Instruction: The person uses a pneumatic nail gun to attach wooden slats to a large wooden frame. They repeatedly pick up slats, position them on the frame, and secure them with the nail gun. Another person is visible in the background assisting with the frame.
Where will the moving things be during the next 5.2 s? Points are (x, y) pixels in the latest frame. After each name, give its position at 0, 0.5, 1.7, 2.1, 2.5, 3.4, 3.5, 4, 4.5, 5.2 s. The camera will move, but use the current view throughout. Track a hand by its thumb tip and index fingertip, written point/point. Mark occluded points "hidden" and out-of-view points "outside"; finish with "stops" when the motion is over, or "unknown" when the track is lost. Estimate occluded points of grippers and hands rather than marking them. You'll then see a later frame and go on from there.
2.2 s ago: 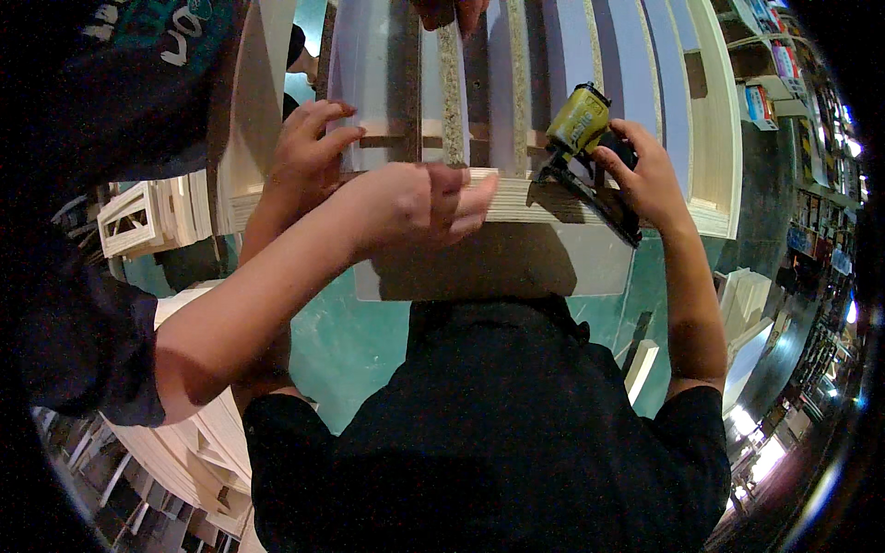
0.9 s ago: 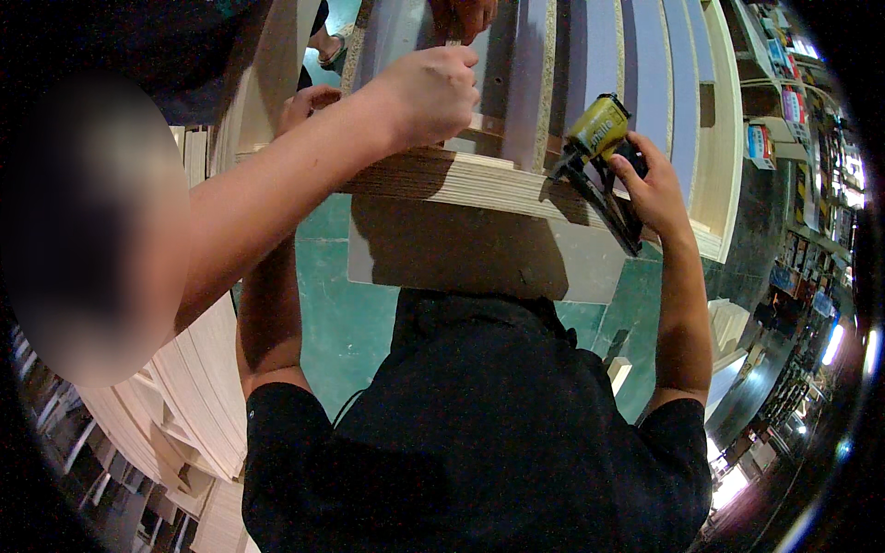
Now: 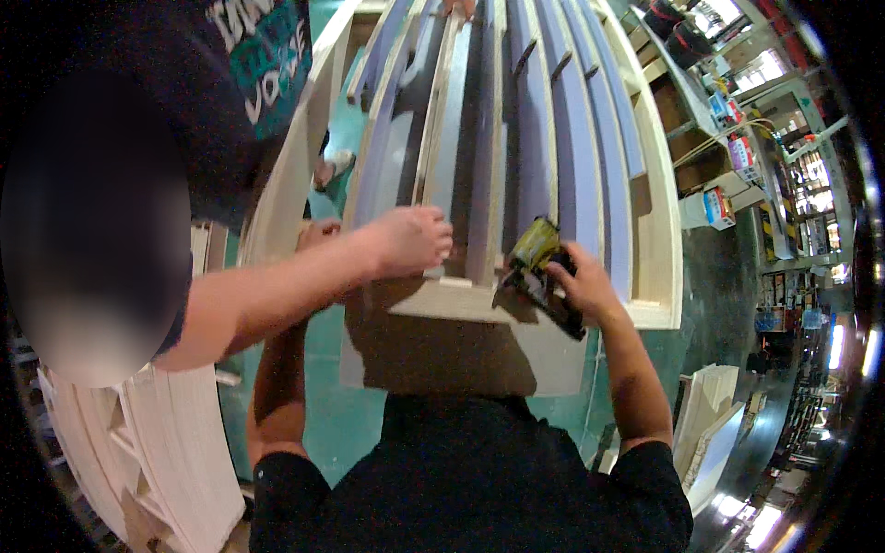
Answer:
yellow and black pneumatic nail gun: (539, 263) (546, 257) (473, 281) (467, 277) (479, 276) (531, 317) (530, 315) (537, 309) (510, 317) (406, 265)
left hand: (421, 256)/(418, 253) (415, 260)/(428, 250) (404, 306)/(429, 261) (402, 311)/(431, 259) (402, 306)/(428, 261) (410, 345)/(410, 335) (394, 343)/(391, 335) (338, 299)/(344, 257) (345, 299)/(363, 256) (352, 304)/(367, 254)
right hand: (550, 263)/(560, 243) (554, 263)/(559, 243) (477, 314)/(469, 270) (472, 308)/(460, 280) (479, 313)/(468, 273) (542, 340)/(540, 320) (539, 340)/(538, 320) (547, 337)/(544, 317) (518, 348)/(509, 318) (414, 305)/(411, 266)

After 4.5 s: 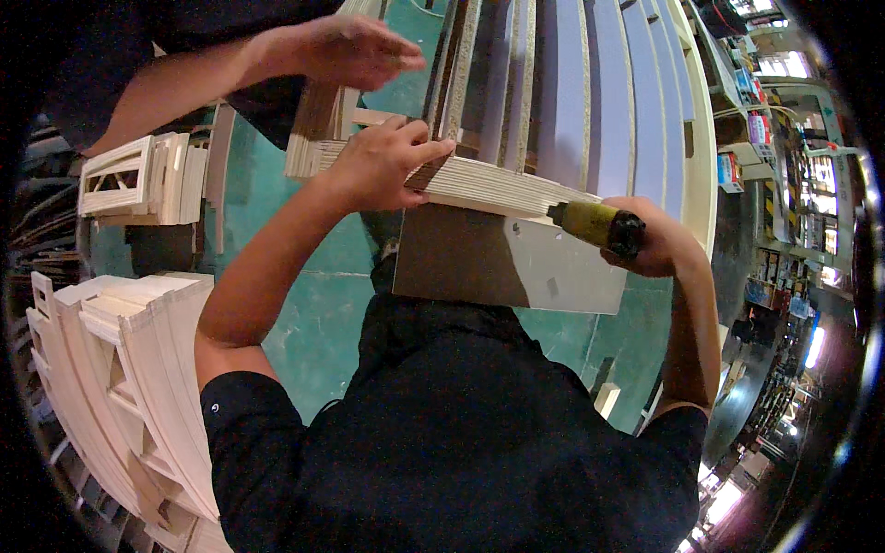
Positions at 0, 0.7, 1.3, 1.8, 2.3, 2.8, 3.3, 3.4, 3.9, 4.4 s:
yellow and black pneumatic nail gun: (600, 227) (510, 159) (509, 151) (542, 202) (556, 348) (550, 386) (617, 370) (620, 372) (654, 318) (677, 223)
left hand: (417, 195)/(450, 146) (425, 201)/(452, 144) (422, 201)/(453, 142) (419, 199)/(452, 143) (419, 194)/(425, 160) (583, 334)/(588, 326) (646, 342)/(641, 337) (662, 338)/(657, 333) (707, 279)/(705, 275) (709, 236)/(706, 232)
right hand: (606, 258)/(598, 228) (522, 200)/(512, 161) (515, 198)/(512, 145) (551, 233)/(540, 205) (554, 372)/(556, 355) (546, 395)/(548, 387) (610, 369)/(611, 368) (617, 372)/(616, 372) (652, 323)/(652, 325) (675, 230)/(677, 229)

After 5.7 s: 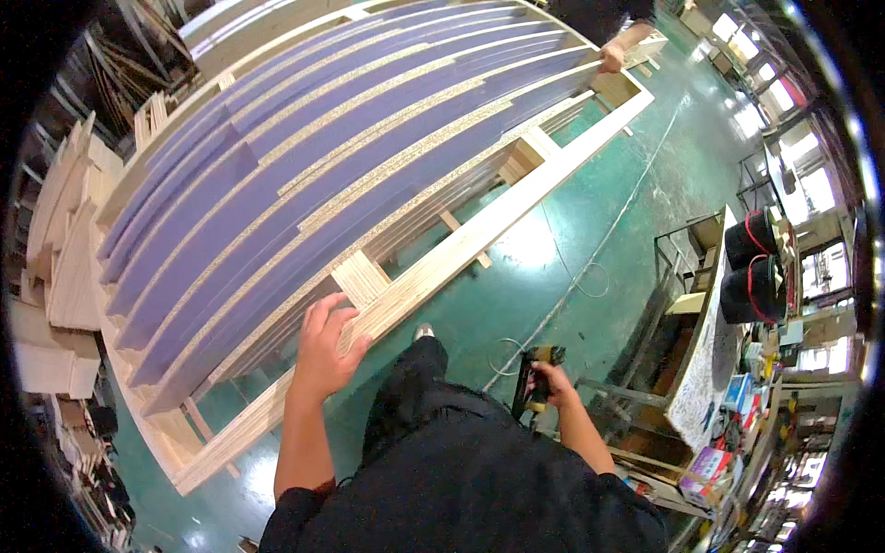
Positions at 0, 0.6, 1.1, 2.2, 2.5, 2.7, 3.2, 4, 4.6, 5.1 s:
yellow and black pneumatic nail gun: (536, 373) (567, 193) (532, 178) (537, 178) (525, 185) (526, 187) (533, 185) (384, 165) (322, 188) (372, 154)
left hand: (367, 339)/(355, 314) (387, 300)/(373, 287) (373, 297)/(362, 292) (388, 268)/(374, 264) (369, 296)/(359, 294) (367, 296)/(360, 293) (377, 288)/(366, 286) (316, 252)/(304, 240) (318, 248)/(312, 233) (321, 249)/(307, 231)
right hand: (535, 364)/(535, 365) (573, 207)/(567, 179) (540, 185)/(526, 167) (549, 178)/(532, 159) (536, 191)/(518, 171) (541, 200)/(521, 171) (543, 188)/(525, 165) (416, 173)/(386, 160) (345, 195)/(331, 178) (396, 161)/(376, 147)

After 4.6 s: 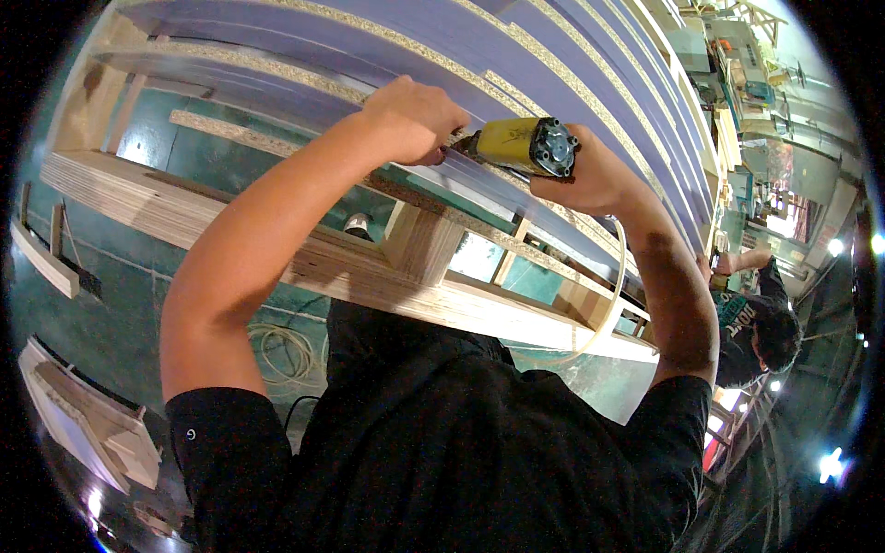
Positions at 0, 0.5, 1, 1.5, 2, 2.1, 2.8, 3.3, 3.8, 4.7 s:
yellow and black pneumatic nail gun: (523, 147) (572, 185) (634, 273) (637, 264) (663, 244) (663, 237) (654, 232) (677, 215) (552, 82) (554, 78)
left hand: (430, 151)/(445, 134) (430, 155)/(443, 125) (560, 242)/(572, 221) (571, 235)/(577, 220) (588, 245)/(597, 223) (612, 243)/(626, 221) (609, 214)/(611, 205) (572, 187)/(592, 162) (459, 96)/(475, 73) (464, 100)/(477, 77)
right hand: (529, 190)/(535, 150) (575, 222)/(578, 184) (636, 295)/(642, 267) (637, 287)/(643, 260) (660, 270)/(663, 247) (659, 263)/(663, 240) (655, 254)/(659, 229) (674, 240)/(676, 207) (564, 124)/(555, 94) (564, 120)/(555, 89)

